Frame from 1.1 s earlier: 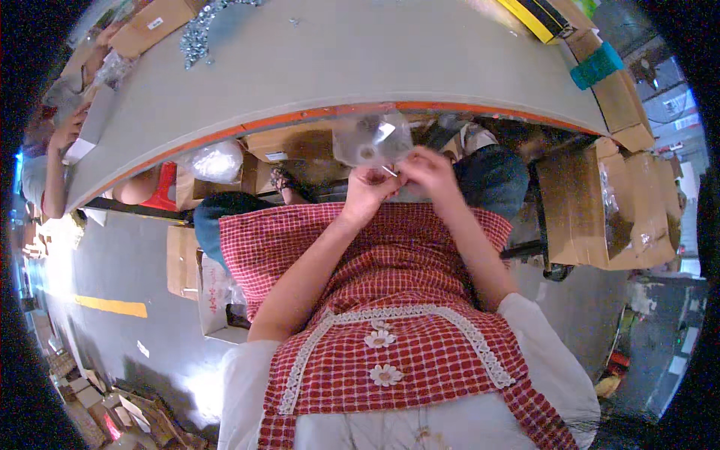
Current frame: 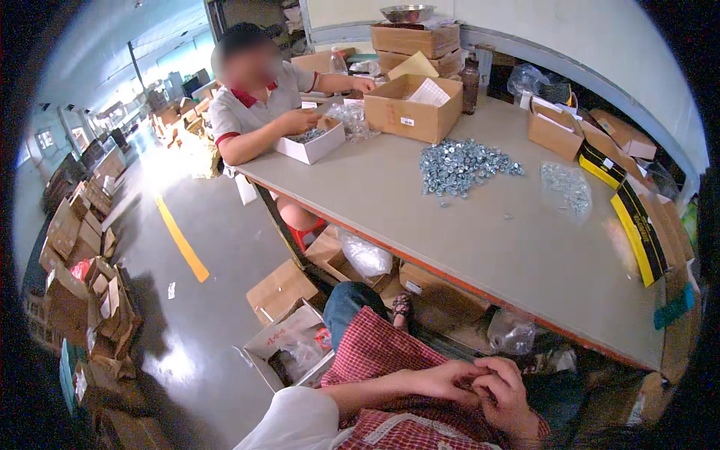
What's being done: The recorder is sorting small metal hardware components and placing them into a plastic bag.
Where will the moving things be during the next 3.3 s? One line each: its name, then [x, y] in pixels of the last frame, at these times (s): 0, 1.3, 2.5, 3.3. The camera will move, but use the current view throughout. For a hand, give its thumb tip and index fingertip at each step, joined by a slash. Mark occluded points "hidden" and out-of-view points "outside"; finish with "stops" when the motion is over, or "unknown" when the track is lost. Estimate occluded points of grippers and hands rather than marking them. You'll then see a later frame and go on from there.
small clear plastic bag with metal parts: hidden [475, 354] [585, 315] [576, 318]
left hand: [471, 408]/[489, 391] [468, 336]/[467, 335] [396, 226]/[393, 225] [393, 228]/[393, 227]
right hand: [477, 390]/[479, 384] [496, 359]/[500, 358] [594, 278]/[591, 283] [586, 285]/[583, 290]

